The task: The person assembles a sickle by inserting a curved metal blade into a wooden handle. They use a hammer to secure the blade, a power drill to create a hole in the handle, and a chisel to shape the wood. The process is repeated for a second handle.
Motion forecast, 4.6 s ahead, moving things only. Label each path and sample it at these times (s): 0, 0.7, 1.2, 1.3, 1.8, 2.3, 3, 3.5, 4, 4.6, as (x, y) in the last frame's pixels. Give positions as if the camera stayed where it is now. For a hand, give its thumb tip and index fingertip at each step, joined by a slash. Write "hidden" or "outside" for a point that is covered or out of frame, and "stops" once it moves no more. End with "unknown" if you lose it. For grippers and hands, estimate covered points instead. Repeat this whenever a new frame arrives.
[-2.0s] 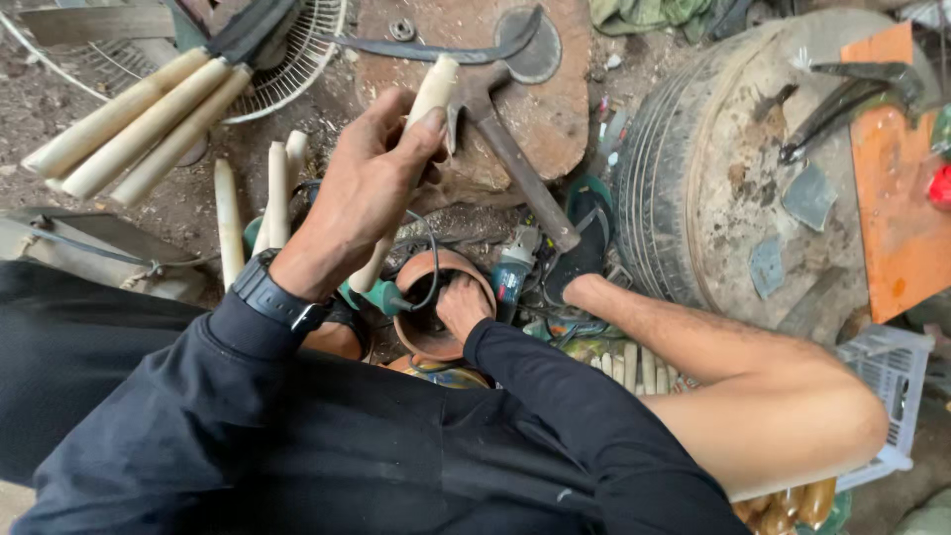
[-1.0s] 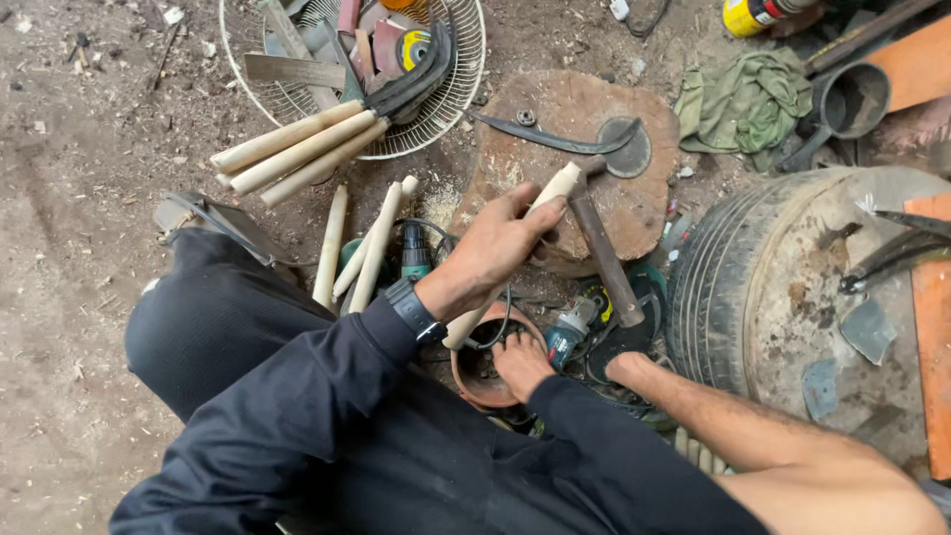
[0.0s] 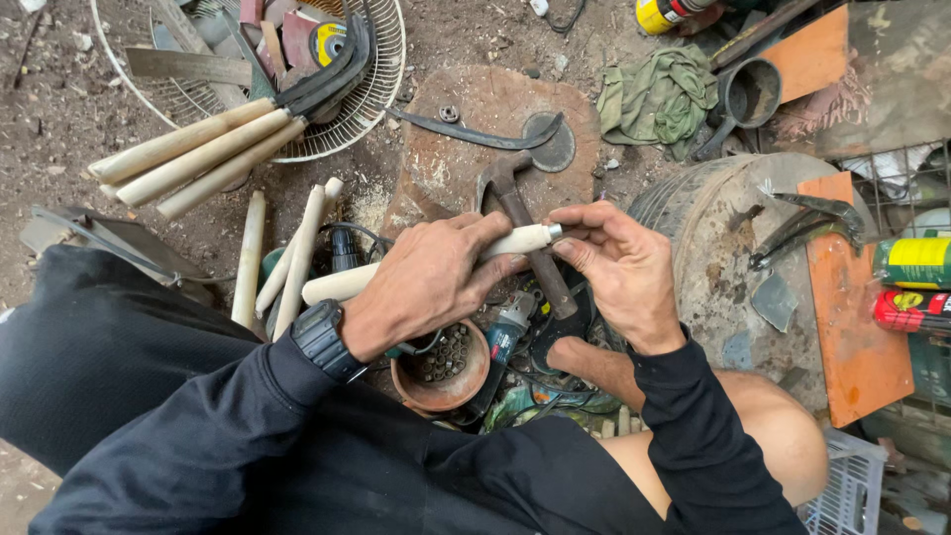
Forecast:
pale wooden handle: (431, 263) (447, 146) (464, 127) (475, 143) hidden hidden (498, 161) (480, 200) stops
claw hammer: (529, 235) (514, 213) (645, 176) (693, 172) (545, 203) (557, 204) (581, 201) (630, 227) (557, 206) (668, 207)
small metal ferrule ring: (554, 232) (452, 128) (477, 109) (488, 128) hidden hidden (513, 151) (500, 123) (502, 110) (505, 94)
left hand: (519, 264)/(505, 241) (499, 156)/(487, 153) (511, 128)/(508, 146) (525, 141)/(517, 161) (520, 178)/(511, 183) (516, 186)/(525, 175) (532, 170)/(517, 171) (543, 154)/(531, 169) (548, 181)/(542, 170) (543, 158)/(527, 157)
right hand: (559, 248)/(559, 217) (516, 255)/(543, 214) (600, 233)/(624, 207) (636, 219)/(661, 188) (554, 235)/(569, 198) (556, 239)/(580, 207) (560, 232)/(578, 211) (588, 231)/(608, 212) (563, 224)/(578, 181) (614, 208)/(640, 198)

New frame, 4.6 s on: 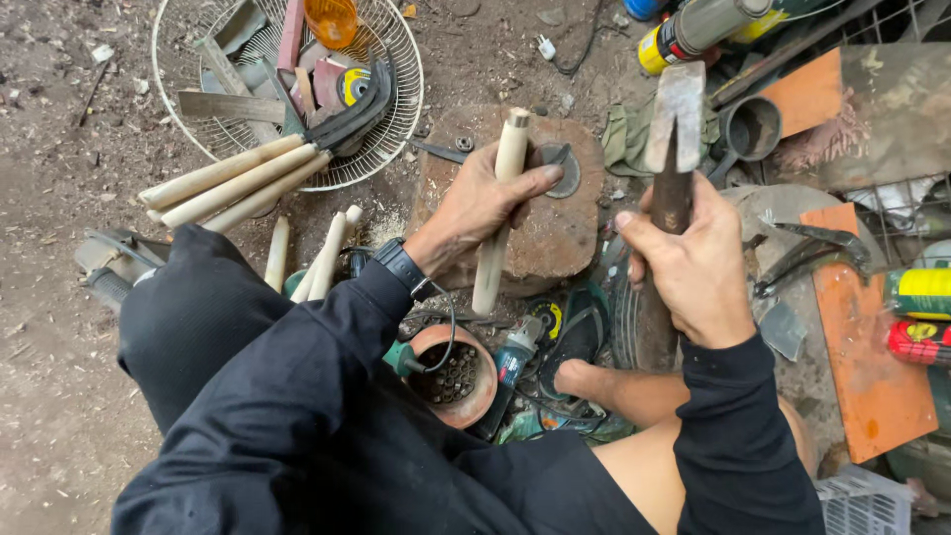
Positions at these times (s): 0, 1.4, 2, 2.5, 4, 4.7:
pale wooden handle: (501, 213) (520, 179) (515, 198) (529, 169) (498, 216) (515, 170)
claw hammer: (669, 215) (613, 205) (663, 261) (656, 244) (572, 274) (701, 183)
small metal ferrule ring: (519, 117) (532, 169) (537, 100) (542, 153) (508, 109) (525, 164)
left hand: (554, 174)/(540, 175) (543, 200)/(532, 199) (561, 158)/(560, 154) (570, 180)/(563, 181) (547, 169)/(537, 156) (548, 184)/(544, 186)
right hand: (619, 218)/(644, 209) (585, 217)/(604, 186) (613, 232)/(630, 212) (602, 235)/(624, 214) (551, 254)/(575, 232) (663, 176)/(696, 160)

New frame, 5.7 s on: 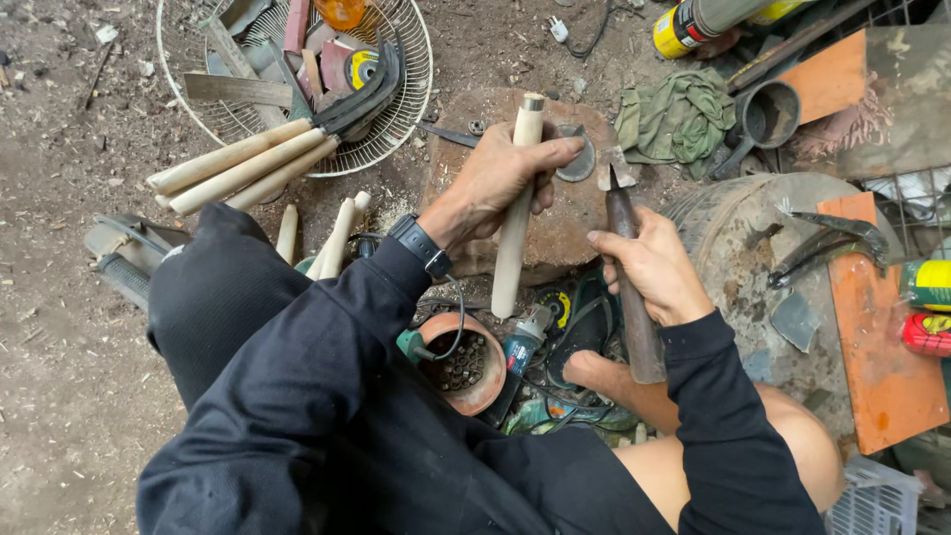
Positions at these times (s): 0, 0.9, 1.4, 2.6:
pale wooden handle: (517, 208) (462, 162) (456, 92) (341, 1)
claw hammer: (630, 267) (570, 260) stops
small metal ferrule ring: (533, 103) (472, 173) (436, 214) (384, 42)
teal power drill: (409, 343) (409, 343) (395, 316) (586, 245)
left hand: (575, 144)/(564, 154) (453, 133)/(482, 132) (465, 125)/(444, 62) outside
right hand: (591, 236)/(602, 226) (419, 329)/(419, 311) (410, 327)/(397, 282) (552, 318)/(581, 255)

